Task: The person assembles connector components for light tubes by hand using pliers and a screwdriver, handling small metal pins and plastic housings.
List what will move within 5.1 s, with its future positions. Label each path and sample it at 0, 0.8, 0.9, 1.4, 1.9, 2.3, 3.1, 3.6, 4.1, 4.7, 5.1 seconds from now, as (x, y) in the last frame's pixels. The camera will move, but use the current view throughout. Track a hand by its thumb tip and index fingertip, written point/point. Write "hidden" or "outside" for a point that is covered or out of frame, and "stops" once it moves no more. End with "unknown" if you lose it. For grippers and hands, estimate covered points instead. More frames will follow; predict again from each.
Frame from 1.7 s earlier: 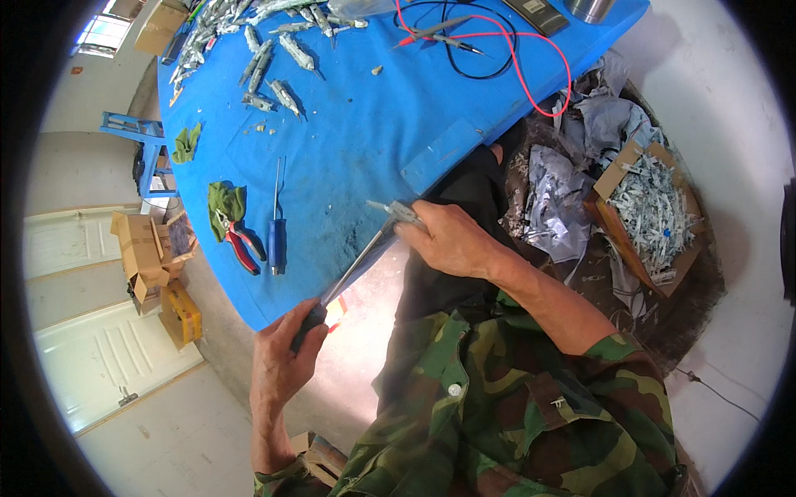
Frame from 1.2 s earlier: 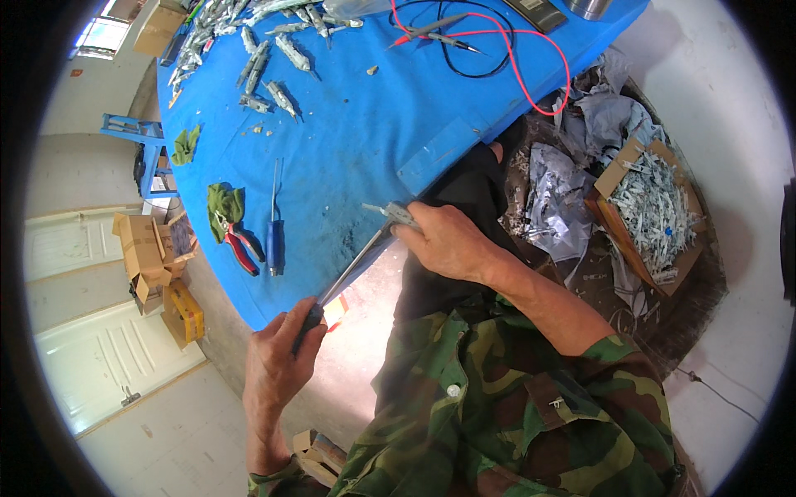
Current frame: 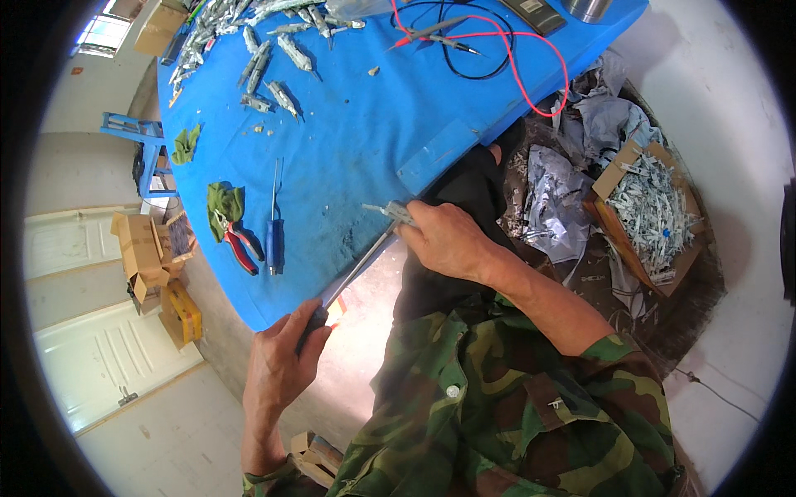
long screwdriver with dark green handle: (341, 286) (337, 284) (338, 284) (340, 282) (364, 280) (396, 268) (378, 294) (368, 302) (367, 300) (366, 298) (363, 294)
white light tube connector with metal pin: (402, 215) (402, 217) (402, 217) (398, 219) (405, 215) (416, 205) (432, 244) (446, 217) (434, 210) (425, 211) (420, 210)
left hand: (321, 330)/(318, 303) (317, 328)/(313, 301) (316, 328)/(312, 302) (326, 317)/(323, 299) (349, 306)/(361, 296) (391, 292)/(397, 276) (365, 324)/(370, 307) (354, 335)/(355, 320) (357, 332)/(356, 316) (358, 328)/(355, 315) (357, 328)/(349, 311)
right hand: (399, 230)/(417, 228) (398, 231)/(416, 231) (398, 231)/(417, 231) (395, 233)/(415, 234) (400, 233)/(414, 242) (407, 223)/(421, 238) (432, 229)/(413, 228) (458, 213)/(451, 205) (444, 211)/(446, 200) (433, 213)/(441, 204) (428, 214)/(436, 204)

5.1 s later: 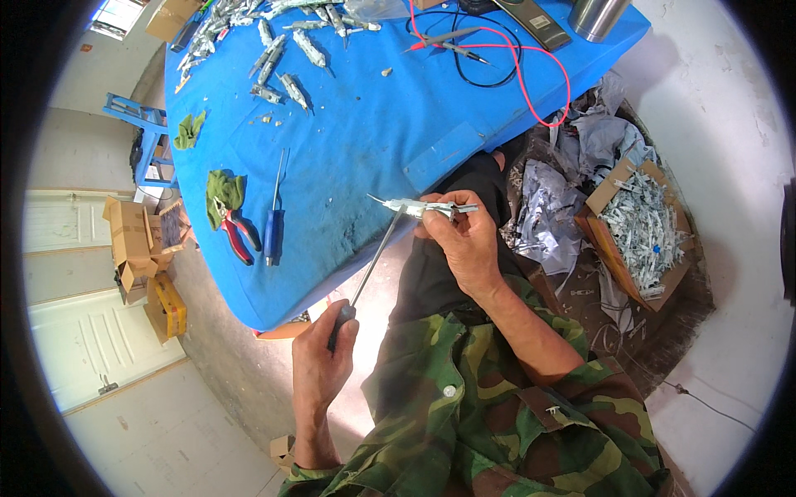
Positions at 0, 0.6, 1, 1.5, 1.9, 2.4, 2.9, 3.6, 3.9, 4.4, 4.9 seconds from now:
long screwdriver with dark green handle: (361, 290) (368, 291) (366, 288) (392, 288) (394, 287) (394, 286) (405, 286) (399, 287) (399, 287) (397, 287) (389, 285)
left hand: (352, 323)/(345, 306) (351, 319)/(366, 321) (361, 324)/(355, 307) (393, 331)/(381, 300) (392, 331)/(383, 302) (396, 327)/(383, 300) (417, 329)/(403, 304) (402, 331)/(391, 305) (401, 331)/(389, 305) (402, 326)/(391, 300) (393, 319)/(381, 289)
right hand: (430, 213)/(438, 204) (430, 215)/(434, 202) (428, 210)/(432, 202) (425, 208)/(435, 204) (427, 208)/(440, 204) (429, 208)/(441, 201) (427, 219)/(439, 209) (424, 223)/(418, 224) (422, 220)/(421, 223) stops

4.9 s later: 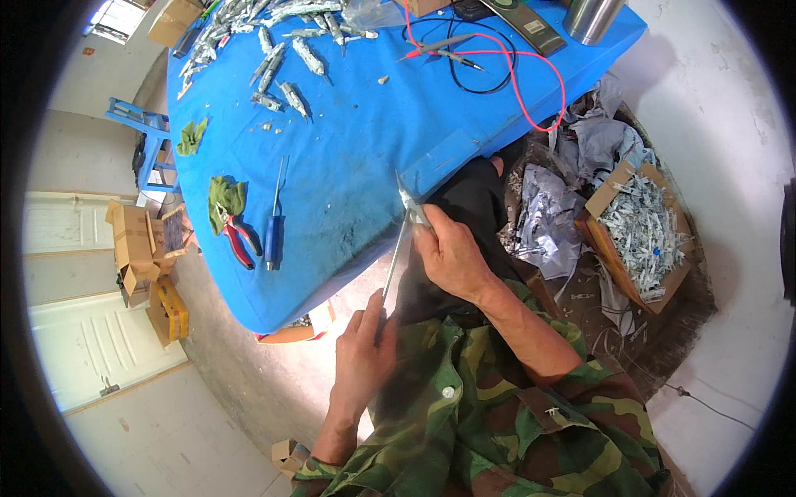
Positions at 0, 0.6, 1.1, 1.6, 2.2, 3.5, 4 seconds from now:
long screwdriver with dark green handle: (387, 288) (387, 284) (371, 288) (345, 265) (331, 236) (363, 284) (347, 270)
white light tube connector with metal pin: (417, 214) (418, 215) (415, 217) (412, 215) (416, 208) (443, 206) (434, 202)
left hand: (391, 322)/(379, 292) (386, 323)/(385, 300) (364, 323)/(361, 294) (310, 307)/(325, 269) (292, 261)/(314, 231) (359, 319)/(342, 291) (335, 309)/(333, 277)
right hand: (416, 229)/(420, 223) (418, 231)/(416, 226) (414, 232)/(423, 229) (414, 231)/(425, 231) (414, 224)/(424, 238) (440, 210)/(441, 210) (435, 206)/(438, 205)

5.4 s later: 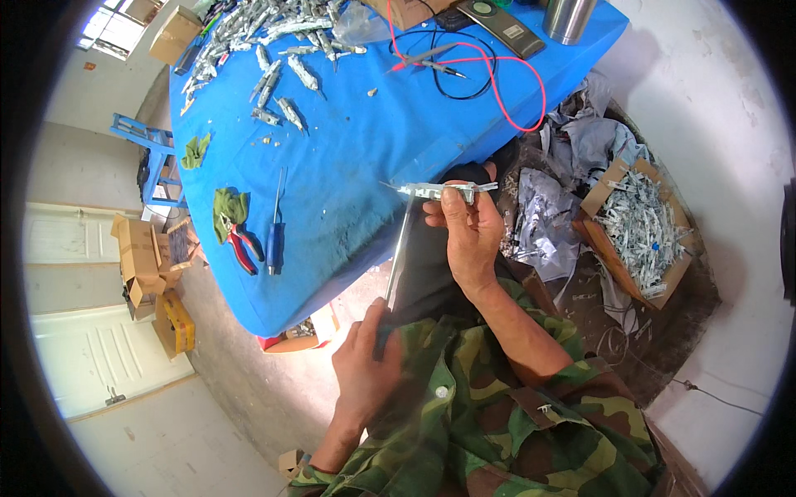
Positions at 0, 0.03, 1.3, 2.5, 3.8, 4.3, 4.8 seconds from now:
long screwdriver with dark green handle: (391, 287) (390, 285) (368, 286) (352, 270) (355, 264) (348, 252) (330, 204)
white light tube connector with metal pin: (443, 190) (444, 189) (431, 203) (427, 199) (435, 192) stops
left hand: (393, 334)/(379, 300) (391, 333)/(379, 299) (356, 324)/(353, 297) (344, 305)/(338, 278) (345, 298)/(339, 272) (333, 286)/(330, 262) (298, 221)/(301, 202)
right hand: (449, 191)/(443, 189) (450, 191)/(444, 189) (436, 203)/(434, 204) (430, 203)/(432, 200) (436, 192)/(436, 194) (437, 194)/(437, 193) (433, 201)/(436, 195)

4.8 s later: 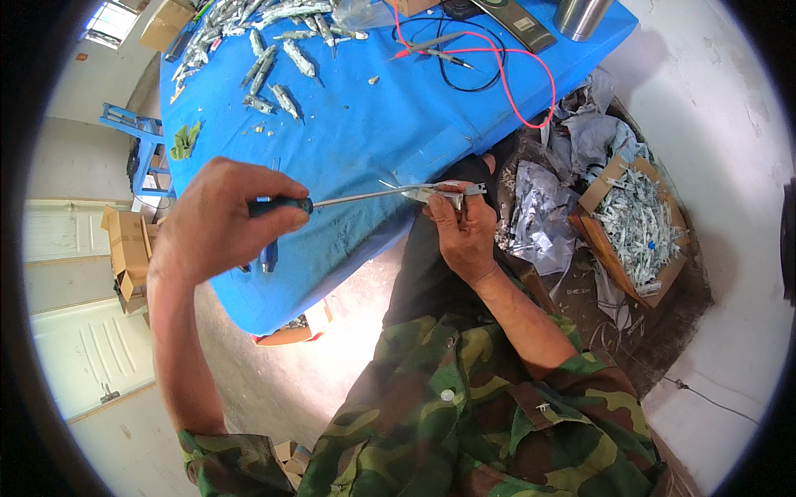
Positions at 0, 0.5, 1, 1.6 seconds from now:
long screwdriver with dark green handle: (326, 203) (337, 244) (324, 267) (300, 207)
white light tube connector with metal pin: (438, 190) (447, 180) (447, 215) (441, 227)
left hand: (292, 222)/(294, 200) (305, 277)/(301, 251) (317, 296)/(305, 281) (298, 244)/(284, 226)
right hand: (434, 198)/(437, 191) (447, 184)/(445, 178) (451, 222)/(446, 199) (449, 232)/(449, 212)

